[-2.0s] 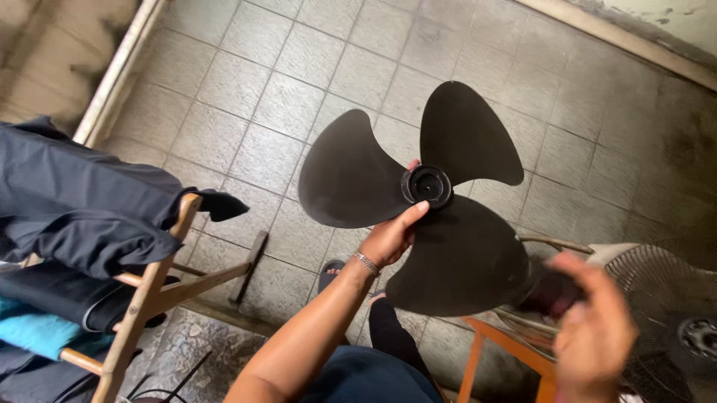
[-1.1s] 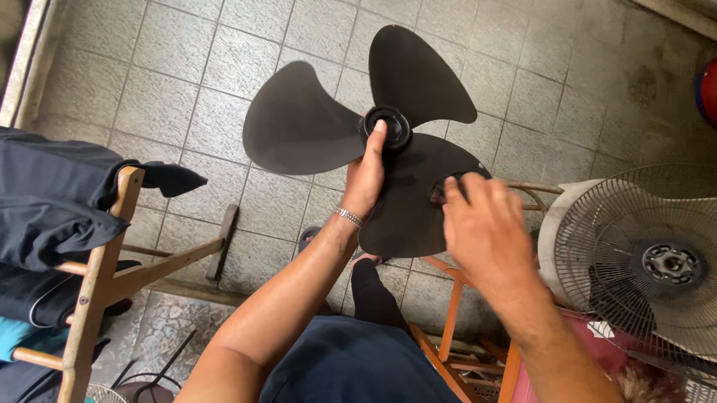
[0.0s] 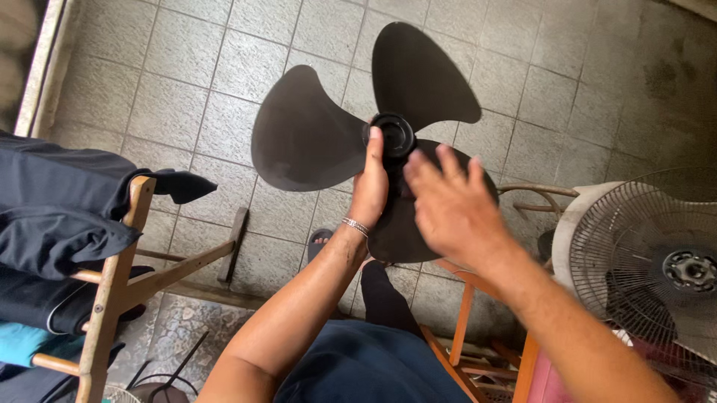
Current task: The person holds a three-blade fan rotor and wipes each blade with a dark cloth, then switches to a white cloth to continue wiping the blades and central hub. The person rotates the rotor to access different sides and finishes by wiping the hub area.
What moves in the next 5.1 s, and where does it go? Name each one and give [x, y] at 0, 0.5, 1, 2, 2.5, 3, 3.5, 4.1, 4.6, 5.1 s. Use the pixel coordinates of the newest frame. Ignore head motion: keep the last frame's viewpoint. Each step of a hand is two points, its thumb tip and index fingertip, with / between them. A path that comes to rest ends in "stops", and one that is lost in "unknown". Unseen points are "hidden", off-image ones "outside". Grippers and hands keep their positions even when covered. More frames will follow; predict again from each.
black three-blade fan rotor: [391, 135] [394, 136] [384, 130] [394, 142] [387, 143] [404, 146] [403, 152] [393, 144] [381, 137] [380, 129]
dark plaid cloth: [412, 179] [453, 155] [443, 161] [402, 199] [405, 183] [413, 197] [388, 195] [383, 215] [342, 242] [354, 244]
left hand: [373, 132]/[393, 135] [379, 133]/[396, 130] [368, 126]/[387, 132] [358, 144]/[386, 121] [349, 155]/[380, 119] [360, 154]/[391, 114] [369, 140]/[399, 134] [366, 132]/[398, 135] [349, 129]/[390, 133] [351, 124]/[388, 128]
right hand: [419, 200]/[413, 158] [428, 189]/[434, 138] [442, 193]/[448, 147] [412, 219]/[406, 197] [414, 188]/[404, 176] [423, 190]/[414, 180] [396, 203]/[387, 189] [390, 223]/[381, 212] [365, 249]/[357, 230] [353, 280]/[351, 236]

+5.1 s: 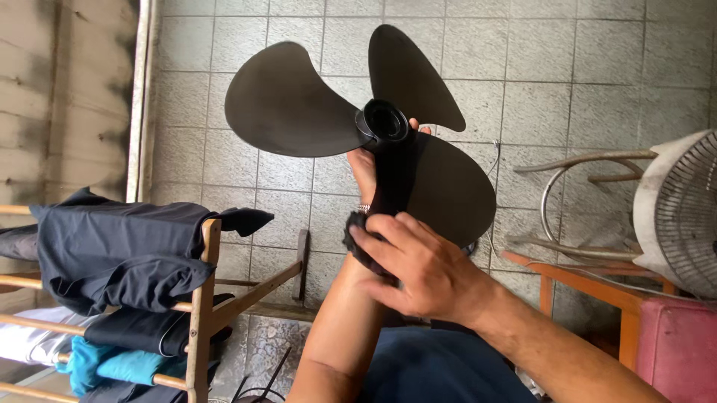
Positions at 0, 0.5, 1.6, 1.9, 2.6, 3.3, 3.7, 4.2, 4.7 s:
black three-blade fan rotor: [382, 123] [361, 120] [339, 116] [311, 122] [314, 112] [300, 132] [334, 150] [361, 159] [366, 162]
dark plaid cloth: [363, 238] [398, 240] [394, 232] [512, 170] [388, 211] [440, 189] [436, 174] [386, 149] [430, 102]
left hand: [354, 124]/[390, 119] [327, 136]/[356, 114] [361, 114]/[372, 96] [333, 116]/[347, 93] [340, 112]/[355, 82] [328, 121]/[332, 106] [352, 135]/[335, 131] [381, 137]/[357, 150] [386, 145]/[354, 157]
right hand: [369, 272]/[358, 231] [419, 254]/[407, 237] [410, 260]/[392, 230] [505, 174]/[503, 169] [402, 238]/[382, 214] [446, 218]/[437, 200] [460, 172]/[458, 177] [421, 121]/[426, 124] [423, 120]/[421, 114]

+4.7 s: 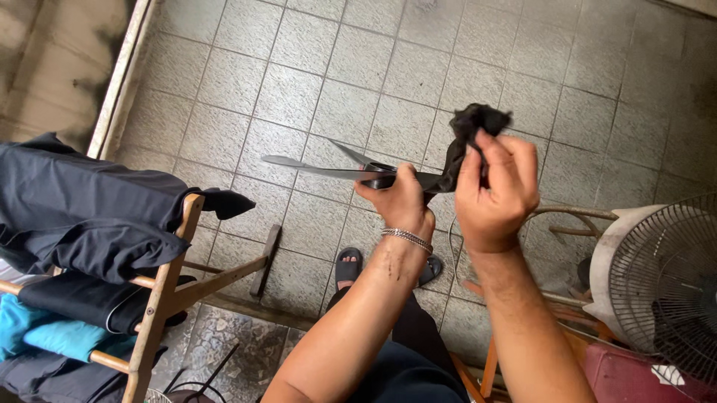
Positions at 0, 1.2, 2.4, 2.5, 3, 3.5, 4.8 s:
black three-blade fan rotor: [380, 177] [380, 166] [376, 172] [377, 172] [364, 180] [379, 159] [396, 160]
dark plaid cloth: [470, 137] [456, 149] [465, 142] [466, 142] [493, 144] [483, 185] [474, 136]
left hand: [404, 165]/[368, 169] [406, 154]/[367, 154] [402, 163]/[362, 160] [401, 163]/[360, 160] [388, 165]/[353, 169] [389, 137]/[384, 162] [394, 156]/[417, 155]
right hand: [459, 151]/[459, 146] [469, 153]/[474, 144] [463, 149]/[477, 138] [463, 148]/[481, 134] [494, 143]/[504, 140] [500, 184]/[512, 169] [467, 138]/[477, 126]

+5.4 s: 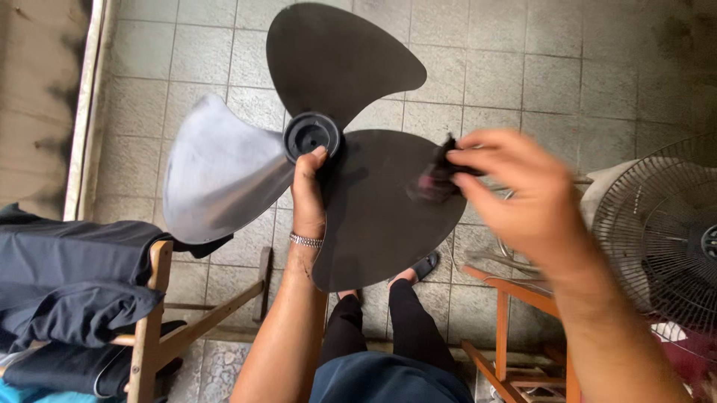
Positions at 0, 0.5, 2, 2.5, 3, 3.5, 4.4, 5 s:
black three-blade fan rotor: [313, 139] [300, 152] [337, 162] [351, 168] [287, 140] [307, 149] [313, 153] [325, 160]
dark plaid cloth: [443, 174] [451, 206] [371, 195] [383, 171] [468, 168] [370, 211] [358, 248] [481, 202]
left hand: [313, 152]/[329, 152] [295, 160]/[309, 157] [345, 170]/[343, 150] [357, 177]/[338, 144] [289, 152]/[308, 148] [306, 153]/[326, 152] [316, 160]/[320, 148] [325, 164]/[340, 161]
right hand: [466, 180]/[465, 158] [453, 204]/[452, 204] [380, 208]/[373, 196] [382, 186]/[379, 171] [467, 174]/[466, 163] [377, 233]/[369, 217] [379, 255]/[369, 245] [486, 204]/[486, 191]

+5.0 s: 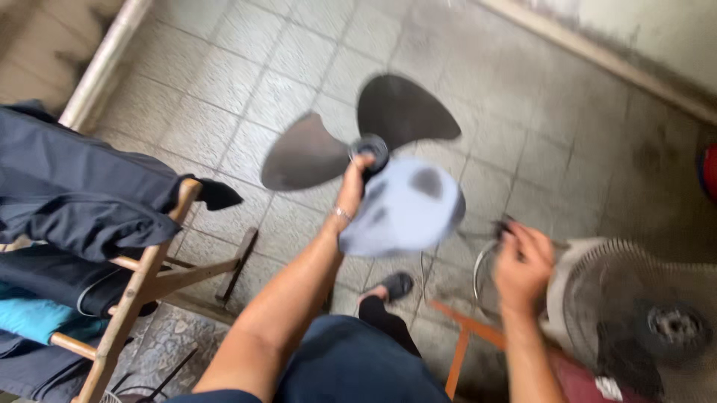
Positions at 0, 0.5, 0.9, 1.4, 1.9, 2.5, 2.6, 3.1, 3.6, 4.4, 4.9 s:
black three-blade fan rotor: [369, 153] [373, 167] [375, 170] [383, 178] [398, 206] [400, 209] [403, 213] [409, 213] [410, 218] [406, 218] [409, 223]
dark plaid cloth: [503, 232] [519, 207] [405, 236] [458, 199] [461, 175] [437, 192] [437, 207] [444, 215] [451, 166] [443, 197] [469, 159]
left hand: [369, 157]/[380, 160] [372, 167]/[386, 172] [375, 172]/[390, 177] [383, 184]/[389, 180] [390, 208]/[406, 212] [391, 220]/[403, 215] [392, 220]/[401, 213] [401, 224]/[412, 221] [399, 222]/[414, 226] [403, 240]/[406, 226] [399, 233]/[406, 230]
right hand: [508, 234]/[511, 223] [520, 217]/[531, 198] [426, 253]/[416, 238] [471, 213]/[463, 205] [469, 187]/[463, 168] [449, 201]/[438, 194] [451, 216]/[439, 208] [459, 230]/[446, 225] [459, 197]/[446, 190] [460, 218]/[437, 209] [473, 206]/[459, 183]

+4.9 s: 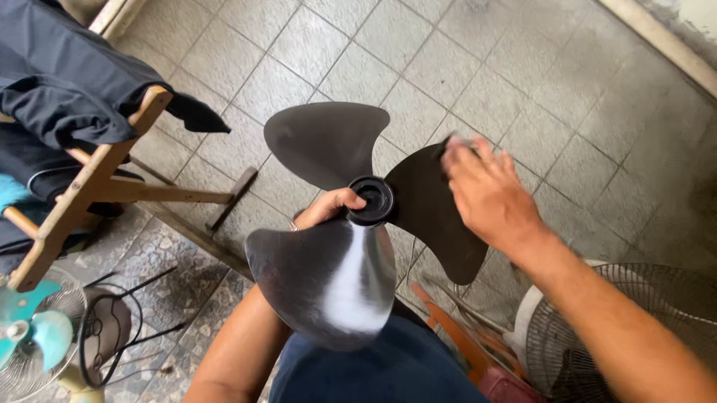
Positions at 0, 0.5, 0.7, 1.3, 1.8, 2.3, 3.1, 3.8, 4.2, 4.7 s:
black three-blade fan rotor: [369, 200] [371, 196] [369, 195] [374, 193] [355, 185] [360, 192] [366, 202] [381, 188] [412, 166] [446, 135]
dark plaid cloth: [450, 146] [420, 149] [458, 143] [451, 135] [436, 203] [460, 178] [470, 151] [475, 177] [508, 169] [567, 169]
left hand: [354, 208]/[364, 207] [362, 199]/[381, 186] [358, 199]/[376, 188] [364, 198]/[383, 182] [342, 193]/[357, 188] [341, 202]/[354, 197] [354, 206]/[378, 193] [369, 190]/[384, 181] [402, 159]/[408, 173] [440, 127]/[464, 133]
right hand: [442, 198]/[433, 169] [430, 196]/[425, 154] [449, 185]/[446, 147] [445, 184]/[432, 149] [448, 244]/[430, 210] [459, 217]/[443, 185] [475, 180]/[471, 156] [485, 196]/[474, 182] [518, 189]/[506, 170] [555, 186]/[555, 175]

